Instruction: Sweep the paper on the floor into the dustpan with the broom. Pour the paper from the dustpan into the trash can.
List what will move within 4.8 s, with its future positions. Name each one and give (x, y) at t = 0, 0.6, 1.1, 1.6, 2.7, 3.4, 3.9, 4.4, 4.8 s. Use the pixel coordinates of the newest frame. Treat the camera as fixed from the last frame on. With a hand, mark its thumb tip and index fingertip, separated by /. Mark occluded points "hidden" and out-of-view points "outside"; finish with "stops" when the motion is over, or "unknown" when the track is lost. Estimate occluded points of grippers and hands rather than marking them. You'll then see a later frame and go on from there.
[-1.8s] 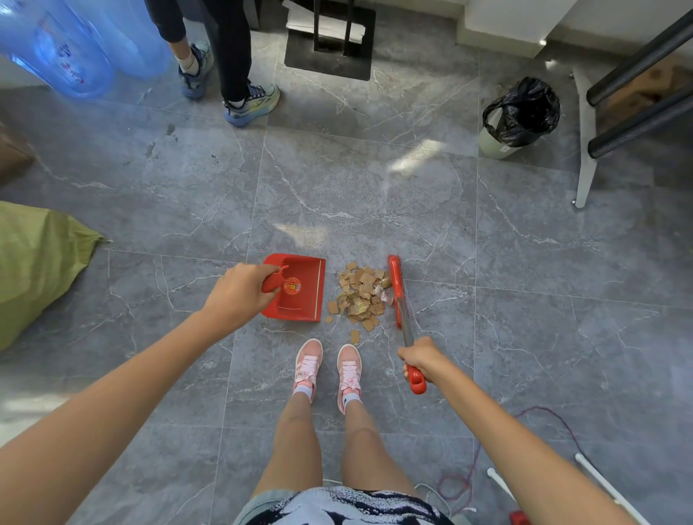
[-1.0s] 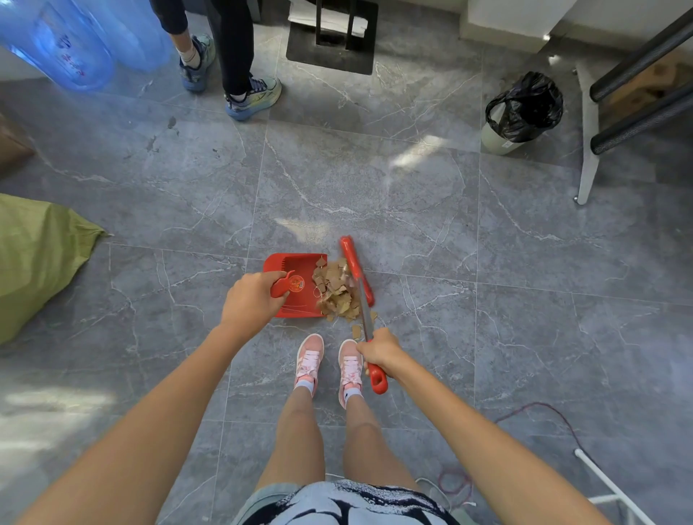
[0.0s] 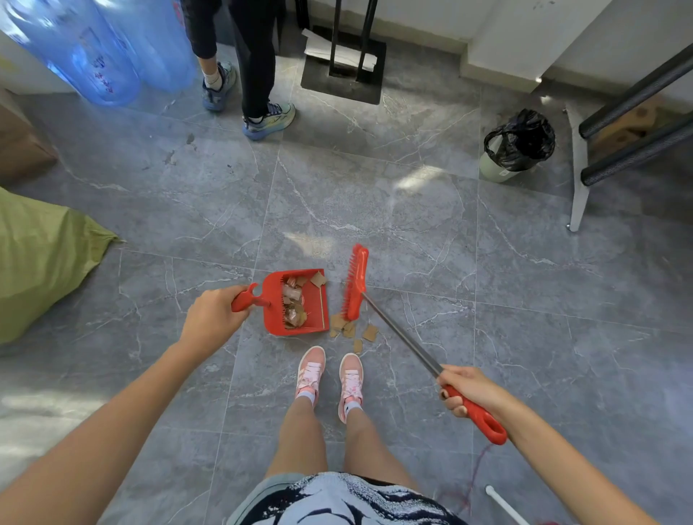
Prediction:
red broom with gray shaft: (362, 292) (418, 354) (409, 355) (353, 346) (348, 365) (415, 325) (449, 299) (552, 227) (606, 168)
red long-handled dustpan: (293, 302) (300, 340) (309, 344) (300, 343) (287, 364) (304, 317) (354, 275) (476, 231) (564, 170)
pile of brown paper scraps: (296, 302) (303, 344) (312, 348) (303, 346) (293, 370) (310, 313) (358, 272) (475, 232) (550, 177)
left hand: (249, 304)/(250, 299) (260, 339)/(260, 335) (272, 352)/(272, 351) (276, 364)/(270, 349) (236, 385)/(231, 365) (253, 280)/(244, 275) (311, 219)/(298, 215) (437, 166)/(429, 163) (542, 98)/(539, 91)
right hand: (439, 385)/(437, 379) (465, 428)/(467, 429) (431, 421)/(433, 425) (347, 404)/(352, 418) (461, 479)/(447, 469) (489, 398)/(490, 400) (523, 378)/(526, 378) (612, 300)/(623, 300) (656, 248)/(662, 244)

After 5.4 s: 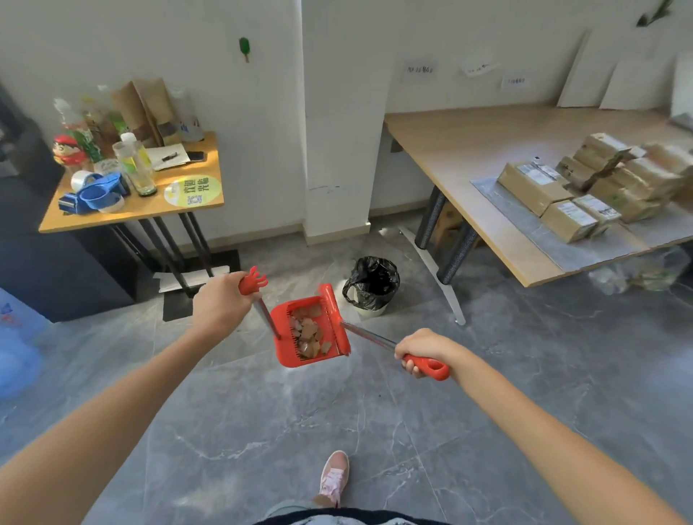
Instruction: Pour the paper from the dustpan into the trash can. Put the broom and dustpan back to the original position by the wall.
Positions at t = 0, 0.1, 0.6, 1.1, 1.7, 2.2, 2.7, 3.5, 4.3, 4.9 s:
red broom with gray shaft: (341, 323) (346, 307) (387, 231) (430, 200) (423, 220) (421, 220) (421, 218) (422, 201) (378, 161) (302, 169)
red long-handled dustpan: (304, 332) (310, 314) (350, 236) (387, 192) (394, 203) (391, 205) (389, 198) (392, 180) (356, 149) (283, 166)
pile of brown paper scraps: (309, 336) (314, 319) (350, 238) (390, 193) (399, 206) (398, 212) (396, 210) (376, 289) stops
left hand: (259, 295)/(254, 293) (267, 276)/(263, 276) (316, 202)/(311, 198) (368, 179)/(365, 181) (382, 256)/(387, 237) (383, 257)/(371, 258) (382, 252)/(371, 250) (378, 234)/(369, 234) (352, 181)/(342, 188) (275, 169)/(265, 178)
right hand: (400, 360)/(401, 355) (403, 341)/(405, 338) (445, 266)/(445, 265) (468, 238)/(465, 241) (434, 260)/(436, 257) (432, 260)/(433, 258) (434, 258)/(435, 256) (438, 242)/(438, 240) (407, 205)/(405, 204) (337, 190)/(336, 187)

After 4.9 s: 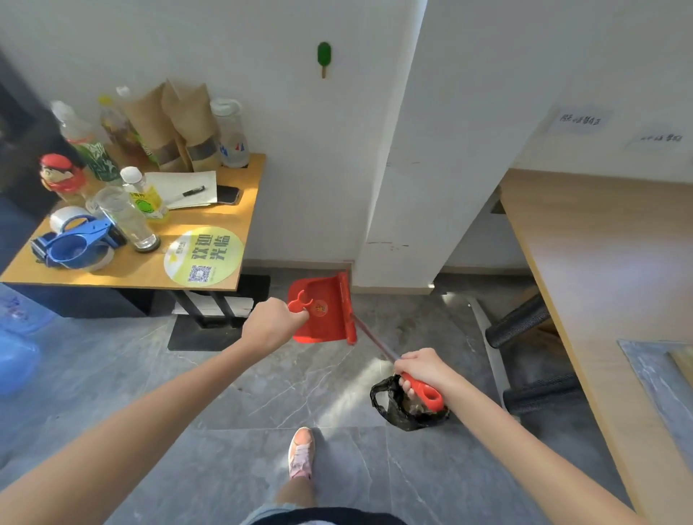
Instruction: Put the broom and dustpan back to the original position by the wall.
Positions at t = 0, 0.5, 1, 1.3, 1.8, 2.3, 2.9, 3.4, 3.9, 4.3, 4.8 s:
red broom with gray shaft: (351, 313) (334, 285) (340, 267) (330, 255) (317, 236) (301, 228) (295, 224) (298, 227) (298, 226) (303, 220) (302, 168)
red long-handled dustpan: (319, 308) (307, 282) (319, 262) (311, 258) (301, 250) (295, 245) (293, 243) (294, 245) (297, 246) (302, 250) (289, 225)
left hand: (306, 308)/(283, 330) (293, 280)/(278, 290) (308, 273)/(298, 278) (302, 264)/(299, 263) (303, 260)/(304, 256) (304, 266)/(305, 262) (303, 265)/(295, 258) (305, 264)/(299, 256) (304, 264)/(300, 256) (313, 246)/(303, 241) (309, 137)/(298, 134)
right hand: (400, 376)/(399, 371) (375, 324)/(374, 315) (362, 299)/(359, 300) (355, 277)/(340, 282) (327, 240)/(329, 238) (303, 242)/(307, 237) (299, 244)/(300, 236) (303, 244)/(308, 238) (302, 244)/(308, 239) (312, 219)/(318, 221) (313, 112)/(315, 112)

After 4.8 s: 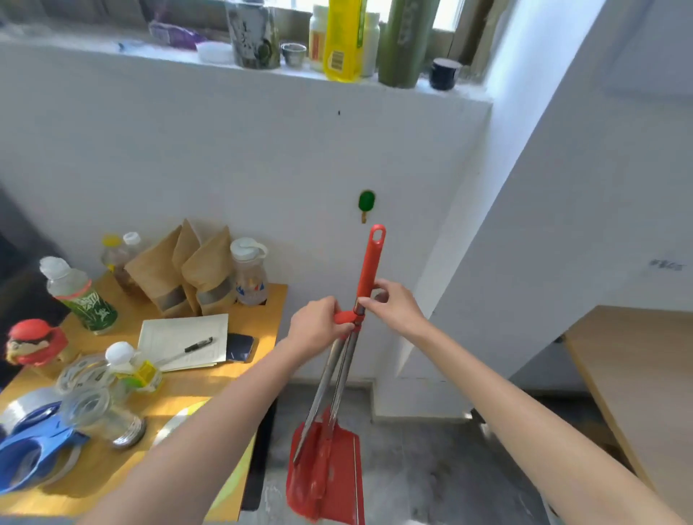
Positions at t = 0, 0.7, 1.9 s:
red broom with gray shaft: (343, 377) (346, 326) (352, 292)
red long-handled dustpan: (323, 465) (325, 407) (349, 331)
left hand: (351, 324)/(336, 318) (358, 293)/(345, 296) (353, 281)/(345, 290)
right hand: (360, 302)/(361, 296) (364, 260)/(362, 276) (353, 253)/(354, 266)

